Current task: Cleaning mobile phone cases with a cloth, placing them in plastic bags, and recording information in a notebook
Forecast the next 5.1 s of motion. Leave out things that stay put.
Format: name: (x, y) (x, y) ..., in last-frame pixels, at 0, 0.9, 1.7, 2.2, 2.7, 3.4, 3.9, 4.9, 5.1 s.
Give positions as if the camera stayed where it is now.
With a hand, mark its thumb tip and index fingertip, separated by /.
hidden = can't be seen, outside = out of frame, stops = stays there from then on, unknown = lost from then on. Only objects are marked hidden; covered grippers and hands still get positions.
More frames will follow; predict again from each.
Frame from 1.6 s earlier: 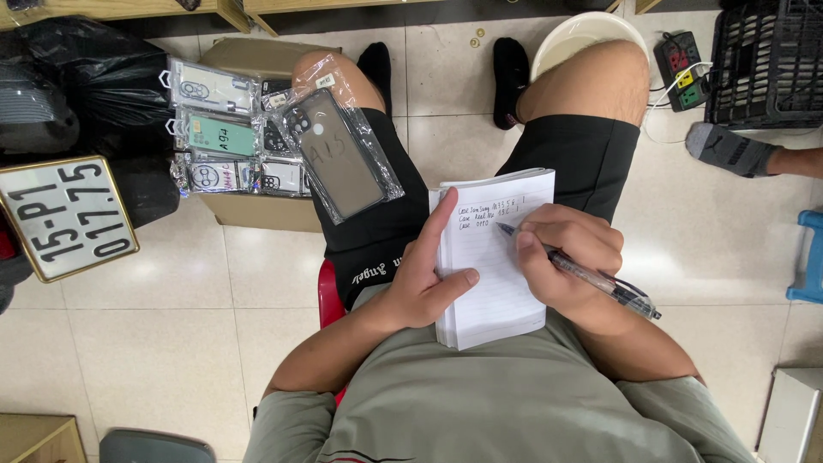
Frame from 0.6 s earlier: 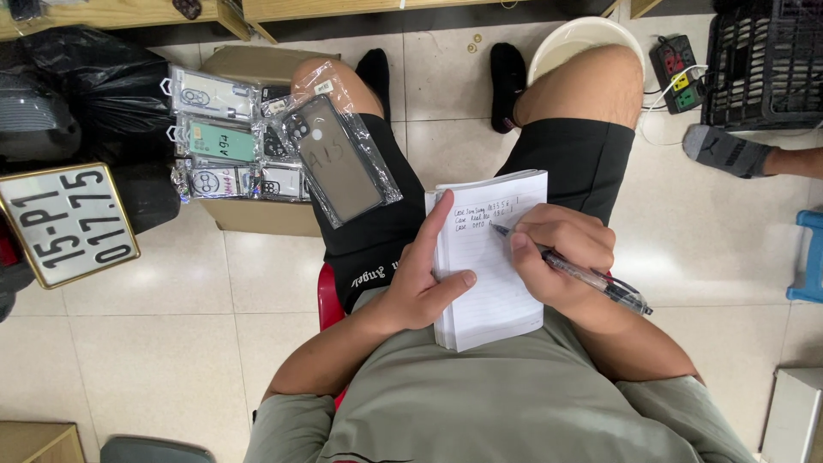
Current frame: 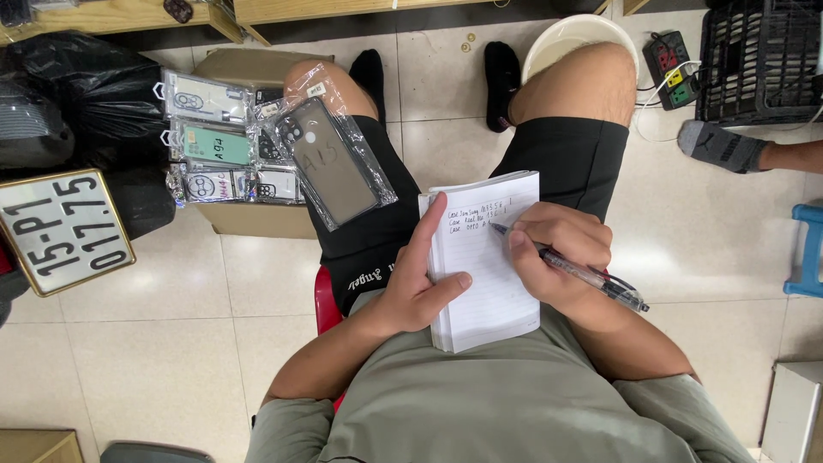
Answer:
white lined notebook: (485, 262) (486, 262) (485, 263) (486, 260) (486, 252) (422, 151) (452, 12) outside outside
ballpoint pen: (574, 268) (585, 266) (592, 263) (590, 262) (613, 251) (503, 157) (488, 16) outside outside
left hand: (465, 278)/(439, 197) (465, 281)/(440, 199) (463, 279)/(436, 196) (465, 278)/(439, 195) (460, 263)/(430, 180) (411, 166)/(352, 94) (494, 171)/(491, 150) (488, 214)/(488, 203) (488, 214)/(490, 208)
right hand: (510, 226)/(520, 244) (521, 221)/(528, 239) (529, 220)/(540, 242) (521, 218)/(537, 244) (563, 210)/(554, 221) (475, 147)/(490, 108) (472, 22)/(489, 26) outside outside

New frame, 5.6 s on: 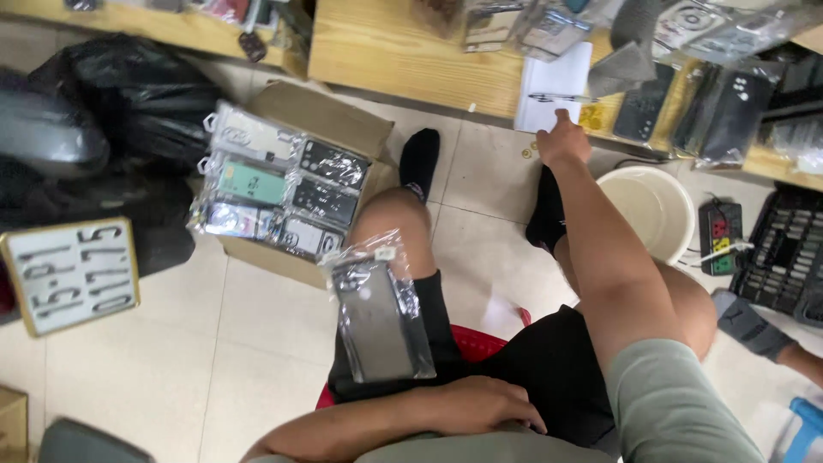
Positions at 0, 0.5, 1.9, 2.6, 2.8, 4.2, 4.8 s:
bagged translucent phone case marked A15: (378, 316) (378, 316) (288, 237) (299, 241) (295, 239) (304, 236) (304, 236)
left hand: (527, 433)/(545, 434) (402, 430)/(422, 428) (281, 244)/(277, 249) (289, 253)/(291, 254) (300, 262)/(278, 255) (557, 243)/(552, 222) (565, 274)/(571, 251)
right hand: (545, 132)/(557, 112) (589, 187)/(593, 165) (690, 324)/(672, 296) (683, 305)/(679, 289) (675, 302)/(678, 285) (616, 166)/(617, 173) (620, 131)/(649, 129)

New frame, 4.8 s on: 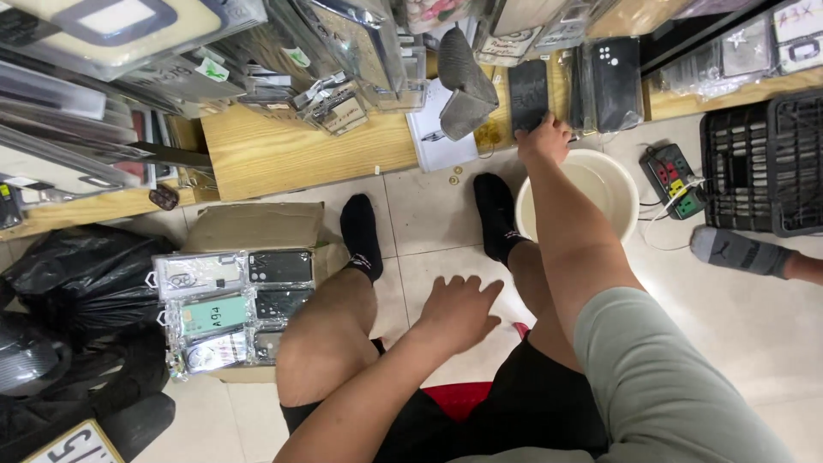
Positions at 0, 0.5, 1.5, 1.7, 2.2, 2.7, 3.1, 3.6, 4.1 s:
black phone case with clear plastic bag: (527, 94) (521, 91) (539, 106) (529, 117) (552, 98) (551, 100) (565, 135) (377, 190) (349, 195)
left hand: (496, 317)/(499, 286) (493, 318)/(497, 285) (506, 318)/(504, 289) (505, 317)/(504, 289) (507, 318)/(504, 291) (493, 283)/(488, 257) (470, 234)/(454, 216) (323, 198)/(327, 163) (299, 196)/(306, 163)
right hand: (521, 131)/(548, 118) (513, 118)/(540, 112) (545, 128)/(554, 126) (536, 142)/(537, 141) (541, 130)/(548, 133) (547, 133)/(547, 137) (577, 170)/(584, 163) (504, 173)/(505, 158) (507, 88)/(511, 90)

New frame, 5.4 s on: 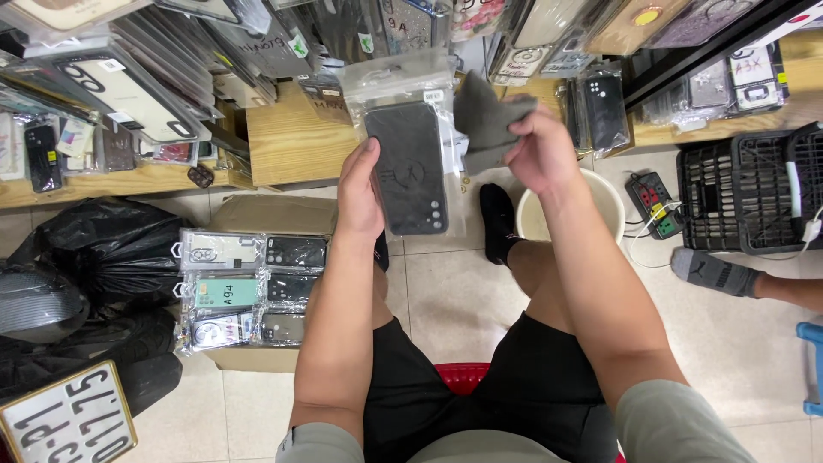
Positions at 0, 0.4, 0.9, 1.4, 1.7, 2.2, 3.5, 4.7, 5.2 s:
black phone case with clear plastic bag: (406, 166) (421, 179) (403, 174) (414, 183) (398, 166) (439, 188) (441, 163) (415, 142) (421, 154)
grey cleaning cloth: (490, 123) (489, 172) (466, 167) (475, 170) (474, 151) (503, 173) (495, 152) (433, 202) (516, 143)
left hand: (376, 143)/(388, 131) (394, 145)/(401, 141) (369, 142)/(375, 135) (385, 154)/(393, 146) (370, 134)/(377, 127) (418, 149)/(427, 140) (418, 155)/(413, 123) (375, 154)/(416, 132) (391, 158)/(418, 132)
right hand: (515, 131)/(511, 108) (505, 162)/(485, 131) (461, 168)/(463, 143) (456, 179)/(463, 165) (475, 153)/(484, 153) (478, 151)/(487, 139) (493, 134)/(500, 135) (407, 260)/(392, 217) (530, 178)/(527, 151)

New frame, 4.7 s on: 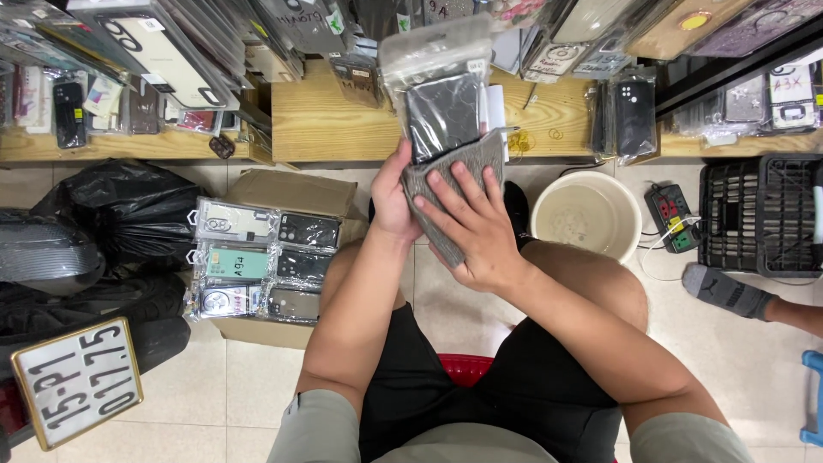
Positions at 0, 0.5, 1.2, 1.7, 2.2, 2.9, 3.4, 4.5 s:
black phone case with clear plastic bag: (445, 129) (450, 142) (468, 128) (410, 126) (381, 123) (439, 166) (387, 155) (386, 145)
grey cleaning cloth: (457, 190) (546, 139) (467, 176) (446, 208) (503, 193) (494, 166) (466, 200) (465, 226)
left hand: (404, 137)/(446, 119) (419, 143)/(449, 119) (404, 159)/(453, 139) (372, 136)/(404, 114) (348, 124)/(355, 97) (436, 186)/(434, 135) (362, 160)/(368, 124) (349, 144)/(367, 112)
right hand: (425, 245)/(415, 201) (557, 175)/(556, 148) (435, 235)/(426, 182) (426, 260)/(406, 225) (551, 171)/(523, 161) (487, 191)/(506, 140) (463, 217)/(467, 181) (459, 207)/(452, 237)

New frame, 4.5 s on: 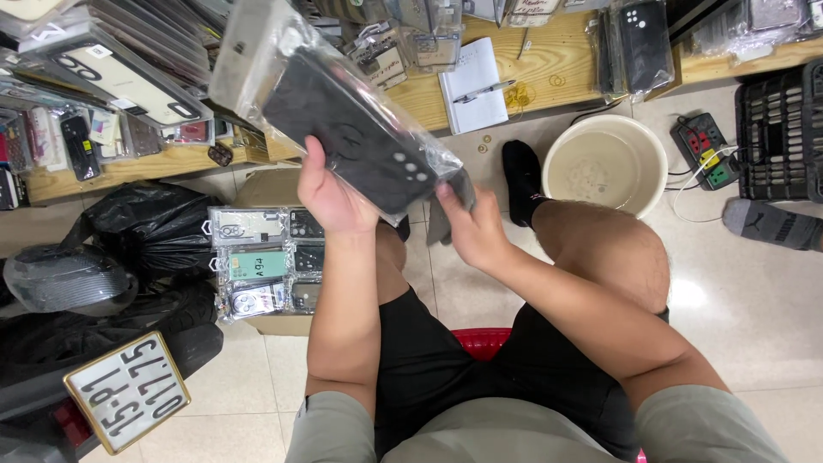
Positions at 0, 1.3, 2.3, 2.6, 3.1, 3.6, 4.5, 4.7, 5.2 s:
black phone case with clear plastic bag: (350, 132) (382, 119) (330, 120) (366, 101) (440, 79) (367, 110) (439, 85) (410, 104) (333, 113)
grey cleaning cloth: (450, 203) (510, 117) (430, 183) (505, 126) (453, 131) (414, 198) (442, 141) (429, 169) (439, 210)
left hand: (310, 139)/(323, 102) (410, 139)/(405, 111) (371, 126)/(361, 102) (391, 131)/(365, 103) (405, 178)/(428, 140) (340, 137)/(371, 109) (389, 155)/(423, 128) (366, 146)/(403, 141) (298, 123)/(313, 97)
right hand: (441, 185)/(439, 217) (495, 161)/(499, 95) (427, 204)/(421, 169) (523, 121)/(518, 121) (411, 210)/(401, 145) (403, 258)/(376, 222) (408, 215)/(391, 152) (401, 236)/(379, 188) (457, 204)/(408, 193)

